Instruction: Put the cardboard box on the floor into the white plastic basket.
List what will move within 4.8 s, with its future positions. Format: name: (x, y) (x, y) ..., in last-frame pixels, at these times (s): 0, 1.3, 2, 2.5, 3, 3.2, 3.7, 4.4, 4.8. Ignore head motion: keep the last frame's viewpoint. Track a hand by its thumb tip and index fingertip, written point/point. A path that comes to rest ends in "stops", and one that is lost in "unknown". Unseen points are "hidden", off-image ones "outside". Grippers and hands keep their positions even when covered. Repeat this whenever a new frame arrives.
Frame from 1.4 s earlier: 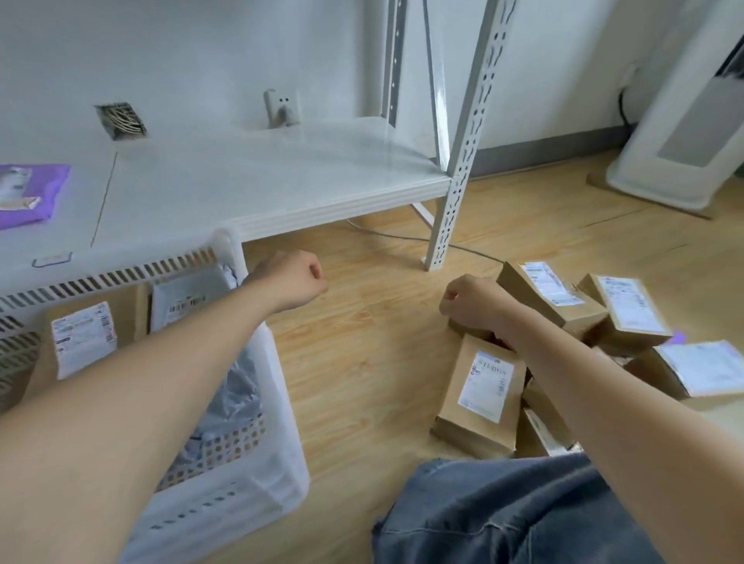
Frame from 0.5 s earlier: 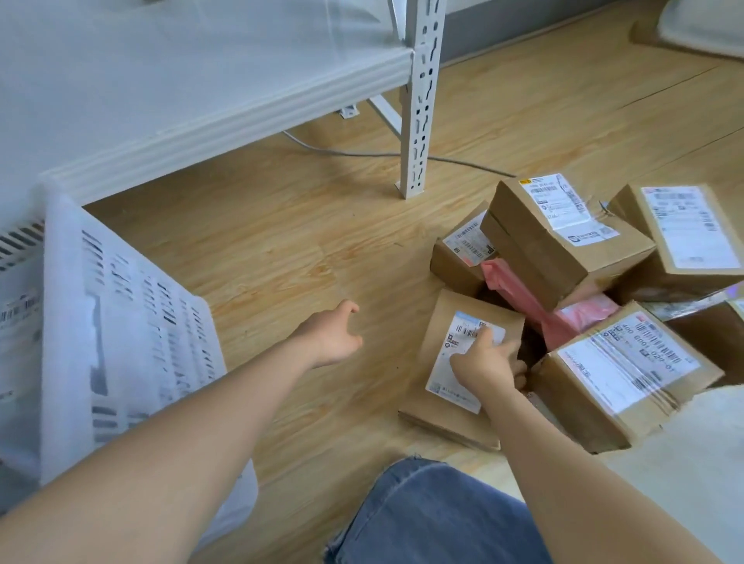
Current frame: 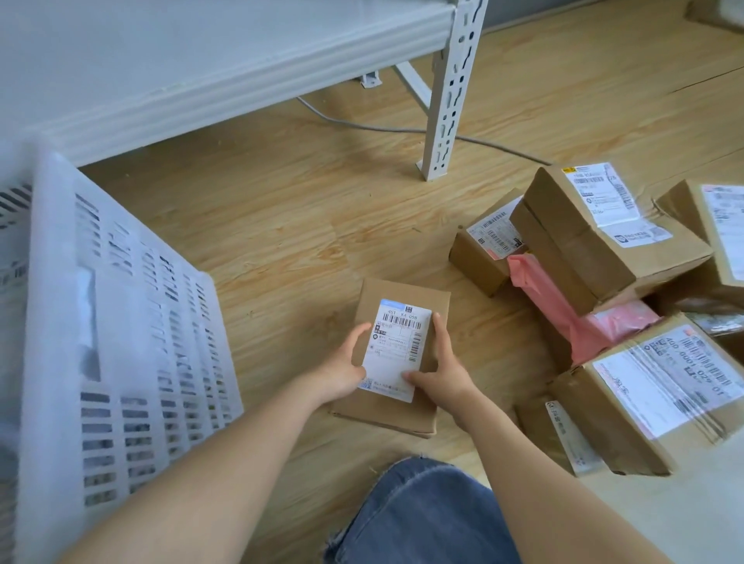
cardboard box with blue-topped label: (393, 355) outside outside outside outside outside stops
left hand: (355, 369)/(370, 320) outside outside outside outside outside outside (194, 360)/(210, 324) (429, 319)/(444, 306)
right hand: (405, 374)/(433, 311) outside outside outside outside outside outside (515, 309)/(490, 269) (703, 284)/(652, 273)

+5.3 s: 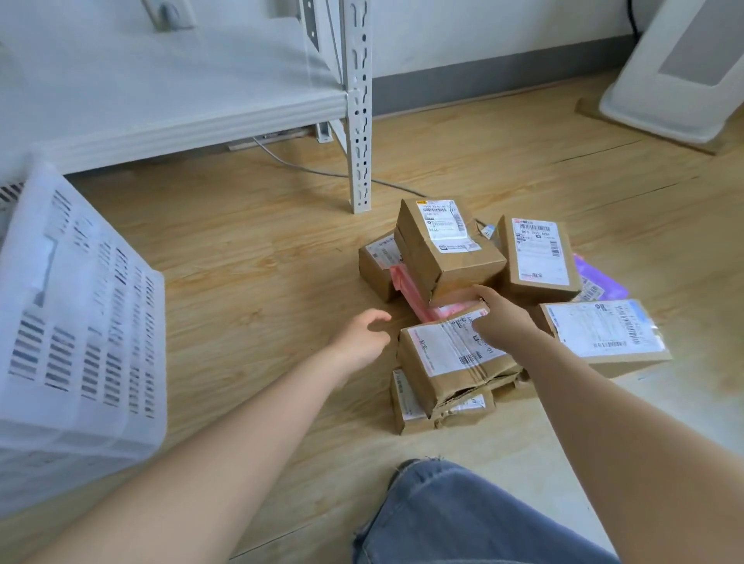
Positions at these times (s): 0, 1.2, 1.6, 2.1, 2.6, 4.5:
crumpled cardboard box with large label: (457, 358) (357, 287) (120, 221) outside outside (28, 405)
left hand: (383, 334)/(391, 313) (315, 282)/(296, 249) (112, 254)/outside outside outside outside/(4, 402)
right hand: (486, 323)/(467, 286) (405, 279)/(388, 232) (169, 194)/(145, 137) outside outside (36, 372)/(48, 378)

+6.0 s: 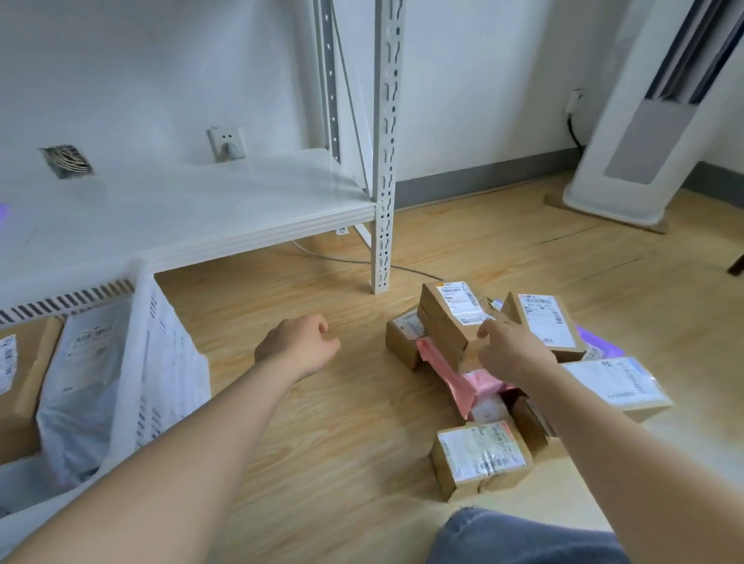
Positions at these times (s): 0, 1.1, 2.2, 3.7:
cardboard box with yellow-cornered label: (457, 322) (462, 329) (265, 290) (3, 487)
left hand: (331, 335)/(328, 326) (462, 319)/(447, 295) (205, 289)/(205, 227) outside
right hand: (487, 344)/(477, 334) (485, 314)/(487, 295) (288, 275)/(296, 228) (20, 431)/(38, 444)

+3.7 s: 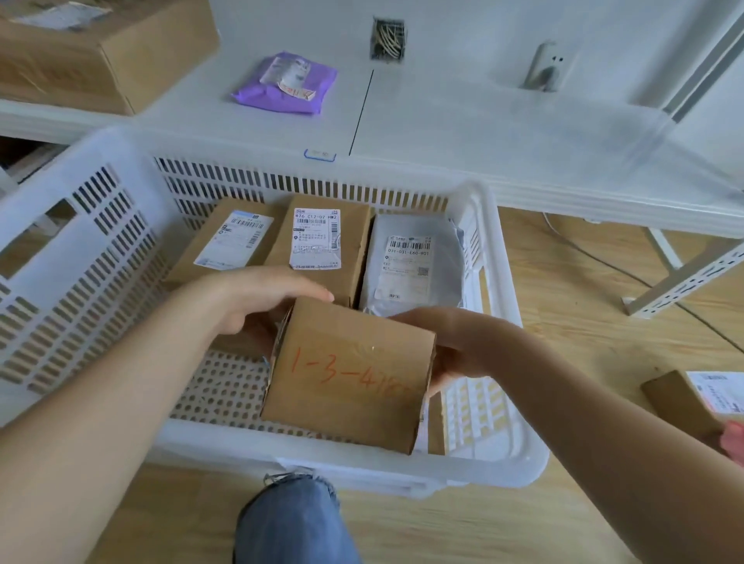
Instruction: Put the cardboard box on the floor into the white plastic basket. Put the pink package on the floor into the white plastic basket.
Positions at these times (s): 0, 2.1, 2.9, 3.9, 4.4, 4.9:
cardboard box with yellow-cornered label: (351, 374) (327, 408) (350, 382) stops
left hand: (336, 298)/(330, 317) (292, 386)/(302, 370) (474, 361)/(475, 377) outside outside outside/(739, 504)
right hand: (390, 334)/(388, 350) (381, 409)/(358, 393) (694, 376)/(666, 351) outside outside outside

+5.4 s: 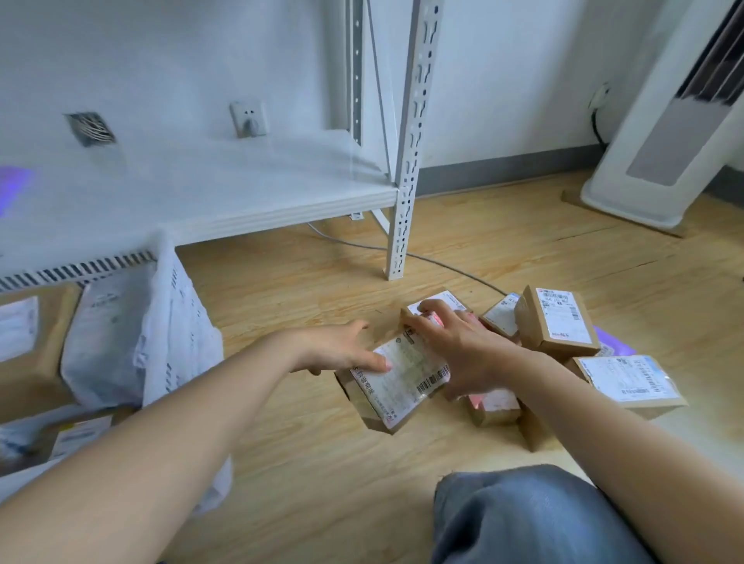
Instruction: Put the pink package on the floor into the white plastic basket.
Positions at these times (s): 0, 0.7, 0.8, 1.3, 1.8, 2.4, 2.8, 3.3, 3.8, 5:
small taped cardboard box with red-cornered label: (395, 379) (159, 308) (133, 302) (117, 390) (124, 416) (134, 422) stops
pink package: (448, 337) (448, 337) (448, 337) (448, 337) (448, 337) (448, 337) (448, 337) (448, 337) (448, 337) (468, 352)
left hand: (393, 361)/(370, 318) (86, 309)/(117, 295) (55, 299)/(47, 272) (69, 385)/(92, 349) (94, 443)/(119, 380) (113, 443)/(150, 387) (104, 428)/(108, 376) (182, 329)/(188, 319) (336, 315)/(333, 304) (471, 354)/(452, 326)
right hand: (442, 397)/(399, 314) (191, 300)/(140, 236) (157, 294)/(106, 236) (107, 365)/(99, 358) (121, 399)/(145, 367) (150, 415)/(147, 417) (127, 380)/(122, 378) (294, 312)/(278, 296) (473, 329)/(461, 311) (490, 350)/(493, 331)

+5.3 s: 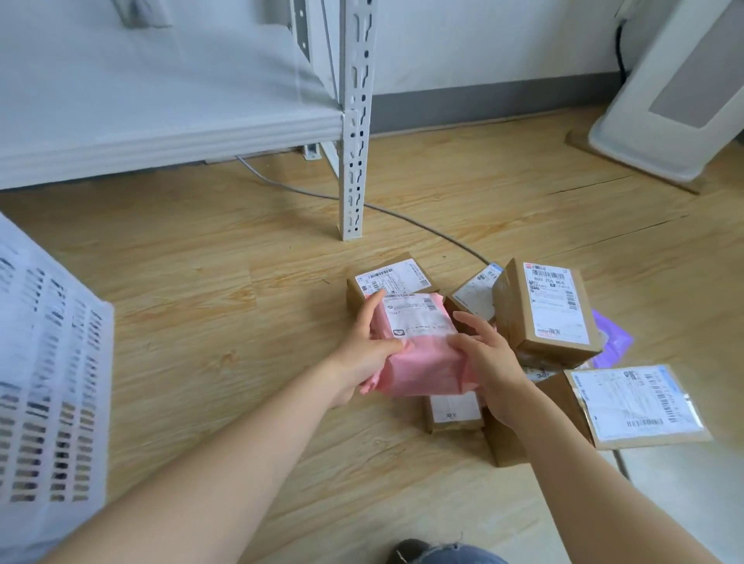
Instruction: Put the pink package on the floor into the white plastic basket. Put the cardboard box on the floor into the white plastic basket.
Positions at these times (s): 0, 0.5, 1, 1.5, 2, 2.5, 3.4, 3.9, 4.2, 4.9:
pink package: (416, 344) (275, 324) outside outside outside outside outside hidden hidden hidden
left hand: (407, 345)/(386, 290) (231, 319)/(244, 240) outside outside outside outside outside (217, 274)/(237, 258) (303, 275)/(309, 263) (367, 291)/(363, 271)
right hand: (447, 336)/(445, 311) (324, 314)/(300, 277) outside outside outside outside (178, 333)/(178, 299) (427, 297)/(417, 276) (419, 296)/(411, 284) (386, 313)/(397, 289)

